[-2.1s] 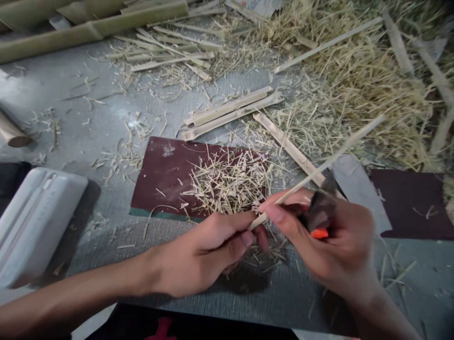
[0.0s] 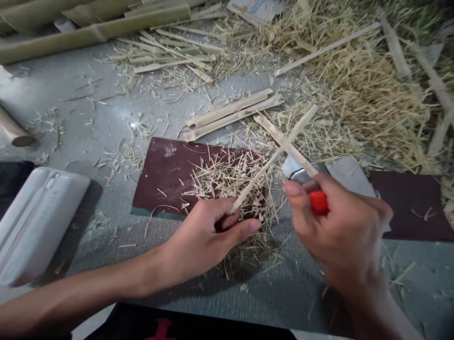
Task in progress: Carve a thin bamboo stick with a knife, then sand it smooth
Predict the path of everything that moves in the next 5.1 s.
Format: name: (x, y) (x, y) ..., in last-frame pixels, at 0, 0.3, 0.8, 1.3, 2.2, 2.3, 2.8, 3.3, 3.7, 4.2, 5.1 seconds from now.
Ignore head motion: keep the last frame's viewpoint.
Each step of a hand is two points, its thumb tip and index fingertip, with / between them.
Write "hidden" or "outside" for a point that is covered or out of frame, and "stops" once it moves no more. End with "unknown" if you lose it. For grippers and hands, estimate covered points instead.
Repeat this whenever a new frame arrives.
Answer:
thin bamboo stick: (275, 158) (297, 184) (331, 167) (348, 169) (290, 234) (246, 238) (232, 255) (235, 258) (232, 257) (225, 261) (230, 271)
orange utility knife: (312, 192) (331, 187) (400, 175) (419, 180) (312, 230) (303, 235) (279, 248) (274, 226) (275, 223) (274, 223) (322, 177)
left hand: (258, 220)/(222, 230) (257, 226)/(271, 253) (246, 205)/(260, 220) (245, 202)/(256, 217) (198, 151)/(205, 157) (185, 145)/(195, 146) (255, 217)/(260, 211) (261, 223)/(253, 237) (265, 218)/(254, 237) (254, 218)/(242, 240) (264, 233)/(242, 255)
right hand: (278, 193)/(297, 206) (287, 191)/(285, 185) (345, 159)/(343, 171) (383, 149)/(371, 167) unknown

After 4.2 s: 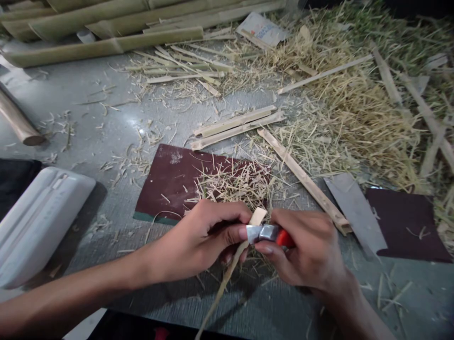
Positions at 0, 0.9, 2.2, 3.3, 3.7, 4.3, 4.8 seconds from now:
thin bamboo stick: (230, 270) (234, 280) (247, 259) (243, 253) (241, 252) (240, 254) (236, 256)
orange utility knife: (277, 234) (324, 192) (308, 213) (278, 231) (280, 231) (279, 233) (277, 234)
left hand: (260, 228)/(247, 250) (269, 244)/(246, 265) (255, 226)/(271, 224) (262, 222)/(253, 225) (266, 222)/(253, 227) (269, 223)/(253, 227) (266, 222)/(255, 221)
right hand: (254, 246)/(277, 243) (298, 198)/(314, 224) (284, 213)/(304, 228) (258, 238)/(279, 240) (259, 239)/(276, 238) (258, 240)/(276, 240) (256, 243)/(273, 240)

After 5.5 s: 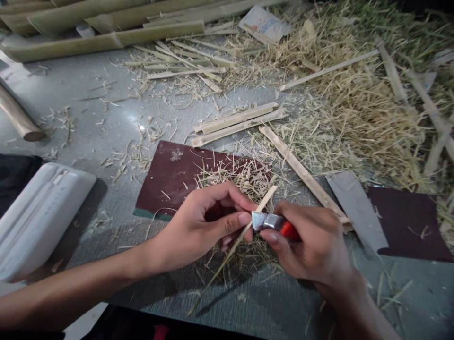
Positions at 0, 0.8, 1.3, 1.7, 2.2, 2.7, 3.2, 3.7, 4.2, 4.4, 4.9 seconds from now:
thin bamboo stick: (236, 245) (232, 254) (239, 261) (244, 262) (245, 264) (243, 263) (240, 264) (239, 258) (233, 265) (223, 267) (210, 266)
orange utility knife: (282, 226) (312, 222) (317, 233) (319, 237) (316, 242) (328, 238) (347, 231) (289, 235) (282, 230) (281, 230) (286, 222)
left hand: (260, 216)/(252, 215) (256, 213)/(249, 210) (260, 223)/(253, 220) (261, 227)/(254, 223) (263, 229)/(255, 225) (261, 228)/(254, 225) (265, 230)/(255, 227) (271, 224)/(258, 229) (272, 228)/(251, 243) (272, 231)/(246, 249) (255, 223)/(237, 244)
right hand: (261, 230)/(275, 229) (282, 226)/(285, 222) (268, 221)/(270, 219) (269, 225)/(268, 223) (273, 231)/(270, 225) (274, 220)/(276, 219) (288, 207)/(289, 209) (265, 247)/(285, 242) (261, 238)/(286, 241) (259, 241)/(285, 242) (263, 224)/(287, 231)

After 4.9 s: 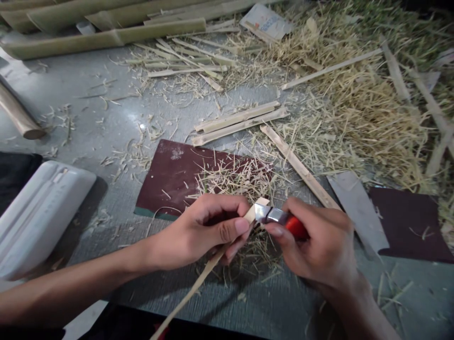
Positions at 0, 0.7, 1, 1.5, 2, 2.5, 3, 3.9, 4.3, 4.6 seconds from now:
thin bamboo stick: (211, 265) (245, 226) (242, 228) (235, 233) (242, 230) (247, 232) (260, 234) (257, 236) (256, 226) (261, 231)
orange utility knife: (287, 222) (282, 234) (280, 236) (277, 235) (270, 244) (273, 246) (281, 253) (294, 241) (287, 252) (285, 253)
left hand: (257, 223)/(238, 243) (255, 226)/(248, 244) (256, 234)/(243, 249) (266, 256)/(246, 268) (263, 279)/(221, 266) (276, 276)/(247, 284) (286, 280)/(248, 273) (275, 254)/(244, 265) (288, 281)/(247, 258) (282, 280)/(252, 262)
right hand: (264, 224)/(288, 231) (262, 244)/(283, 243) (258, 246)/(277, 243) (255, 245)/(276, 247) (249, 252)/(270, 253) (254, 254)/(270, 253) (263, 263)/(277, 259) (264, 245)/(286, 253) (267, 259)/(279, 256) (266, 263)/(277, 256)

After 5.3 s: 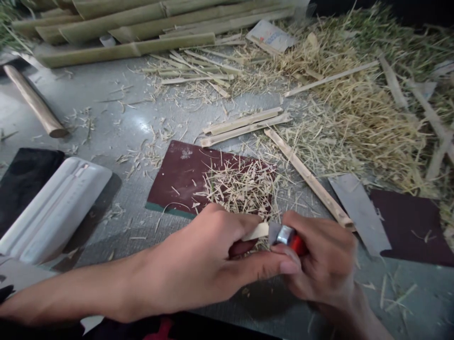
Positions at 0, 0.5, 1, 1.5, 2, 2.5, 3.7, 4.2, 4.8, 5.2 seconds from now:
thin bamboo stick: (255, 232) (261, 232) (261, 234) (260, 233) (270, 217) (272, 213) (253, 228) (261, 223) (262, 223) (272, 222)
orange utility knife: (292, 239) (289, 248) (290, 248) (291, 238) (302, 240) (295, 241) (290, 237) stops
left hand: (290, 269)/(239, 266) (291, 289)/(261, 276) (293, 285)/(262, 277) (295, 271)/(253, 270) (267, 215)/(267, 251) (273, 217)/(268, 240) (277, 256)/(263, 252) (292, 261)/(272, 243) (293, 264)/(276, 236) (291, 262)/(286, 252)
right hand: (271, 242)/(285, 247) (273, 256)/(284, 256) (274, 257)/(285, 257) (270, 243)/(285, 250) (285, 248)/(291, 247) (276, 247)/(284, 247) (272, 239)/(282, 243) (272, 245)/(284, 245) (272, 244)/(281, 242) (274, 245)/(280, 242)

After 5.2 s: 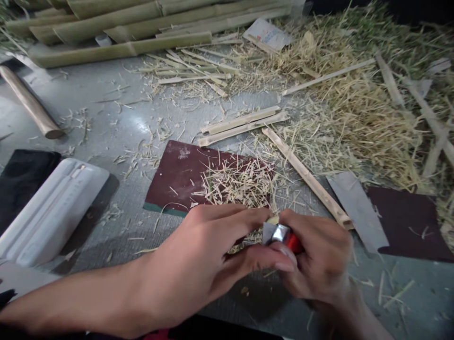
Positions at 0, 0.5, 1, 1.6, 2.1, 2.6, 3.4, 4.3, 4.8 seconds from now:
thin bamboo stick: (270, 221) (261, 224) (263, 220) (265, 217) (268, 229) (246, 231) (242, 226) (262, 199) (255, 213)
orange utility knife: (287, 237) (291, 228) (290, 239) (285, 234) (306, 212) (278, 217) (300, 201) (287, 226) (283, 228)
left hand: (288, 261)/(283, 251) (268, 234)/(263, 244) (293, 273)/(282, 216) (289, 254)/(265, 240) (274, 244)/(272, 243) unknown
right hand: (271, 244)/(277, 241) (266, 230)/(282, 238) (274, 245)/(280, 242) (268, 239)/(276, 240) (292, 223)/(298, 242) (249, 220)/(245, 222) (249, 206)/(252, 199) (260, 241)/(278, 236) (256, 235)/(273, 235)

